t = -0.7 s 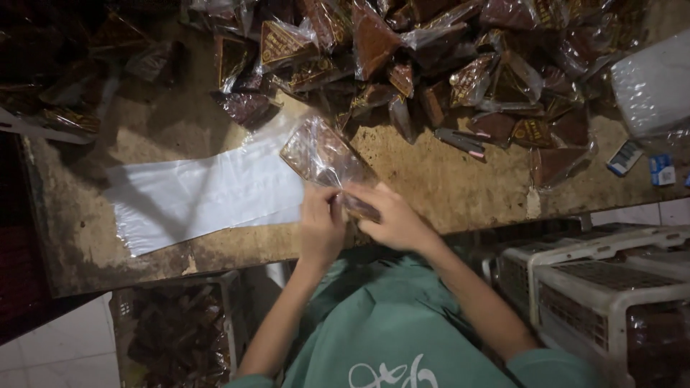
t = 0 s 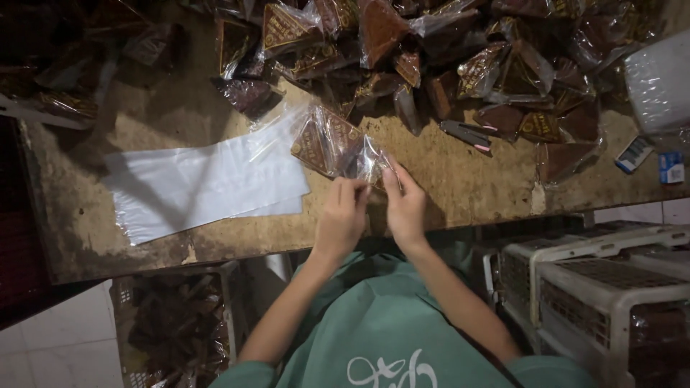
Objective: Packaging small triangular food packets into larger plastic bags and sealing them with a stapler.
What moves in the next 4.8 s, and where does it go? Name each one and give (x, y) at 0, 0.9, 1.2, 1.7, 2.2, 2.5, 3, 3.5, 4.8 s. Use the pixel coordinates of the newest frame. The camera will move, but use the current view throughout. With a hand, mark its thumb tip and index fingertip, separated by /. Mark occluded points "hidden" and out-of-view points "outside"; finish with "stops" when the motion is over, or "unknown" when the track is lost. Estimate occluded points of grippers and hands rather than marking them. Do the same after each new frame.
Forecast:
clear plastic bag of triangular packets: (339, 149) (334, 161) (334, 161) (335, 158) (344, 163) (323, 148) (313, 135) (312, 142) (329, 139)
brown triangular packet with gold label: (375, 89) (383, 87) (373, 125) (374, 117) stops
brown triangular packet with gold label: (408, 109) (425, 125) (486, 113) (416, 149) (392, 185) (379, 179) (358, 169) (337, 160) (357, 146)
brown triangular packet with gold label: hidden hidden hidden hidden hidden hidden hidden (382, 60) (397, 179)
left hand: (370, 186)/(366, 185) (375, 105)/(373, 85) (354, 148)/(361, 147) (400, 205)/(376, 176) (398, 220)/(384, 180) (347, 197)/(358, 181) (335, 181)/(346, 156) (348, 203)/(360, 181) (394, 201)/(383, 198)
right hand: (377, 176)/(381, 155) (413, 125)/(423, 111) (471, 126)/(508, 134) (405, 171)/(437, 135) (385, 205)/(400, 170) (385, 197)/(378, 179) (404, 112)/(399, 85) (376, 98)/(371, 81) (395, 200)/(402, 172)

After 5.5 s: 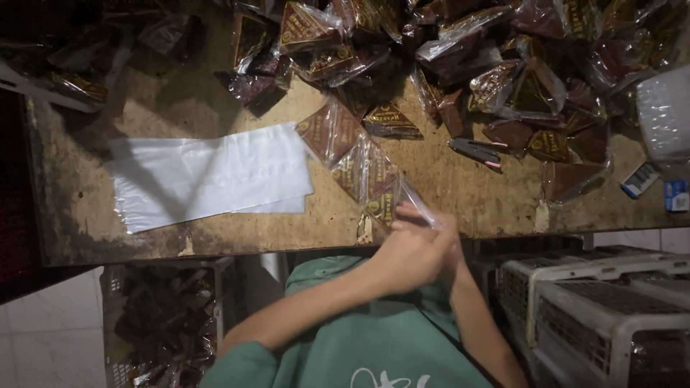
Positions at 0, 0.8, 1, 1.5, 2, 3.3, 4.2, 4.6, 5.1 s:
clear plastic bag of triangular packets: (361, 167) (348, 176) (356, 197) (392, 214) (411, 226) (454, 224) (421, 204) (426, 205) (432, 207)
small dark stapler with pink tip: (475, 152) (475, 152) (475, 152) (475, 152) (475, 152) (475, 152) (512, 220) (487, 222) (534, 219)
left hand: (441, 248)/(441, 235) (415, 233)/(410, 193) (415, 249)/(421, 187) (412, 235)/(424, 197) (416, 245)/(414, 208) (463, 236)/(474, 219) (454, 224)/(450, 218) (458, 230)/(459, 234) (467, 250)/(472, 232)
right hand: (419, 203)/(409, 195) (420, 194)/(405, 189) (448, 198)/(415, 189) (473, 229)/(510, 198) (463, 199)/(453, 213) (468, 173)/(457, 181) (560, 259)/(500, 207) (514, 267)/(464, 213) (608, 235)/(510, 211)

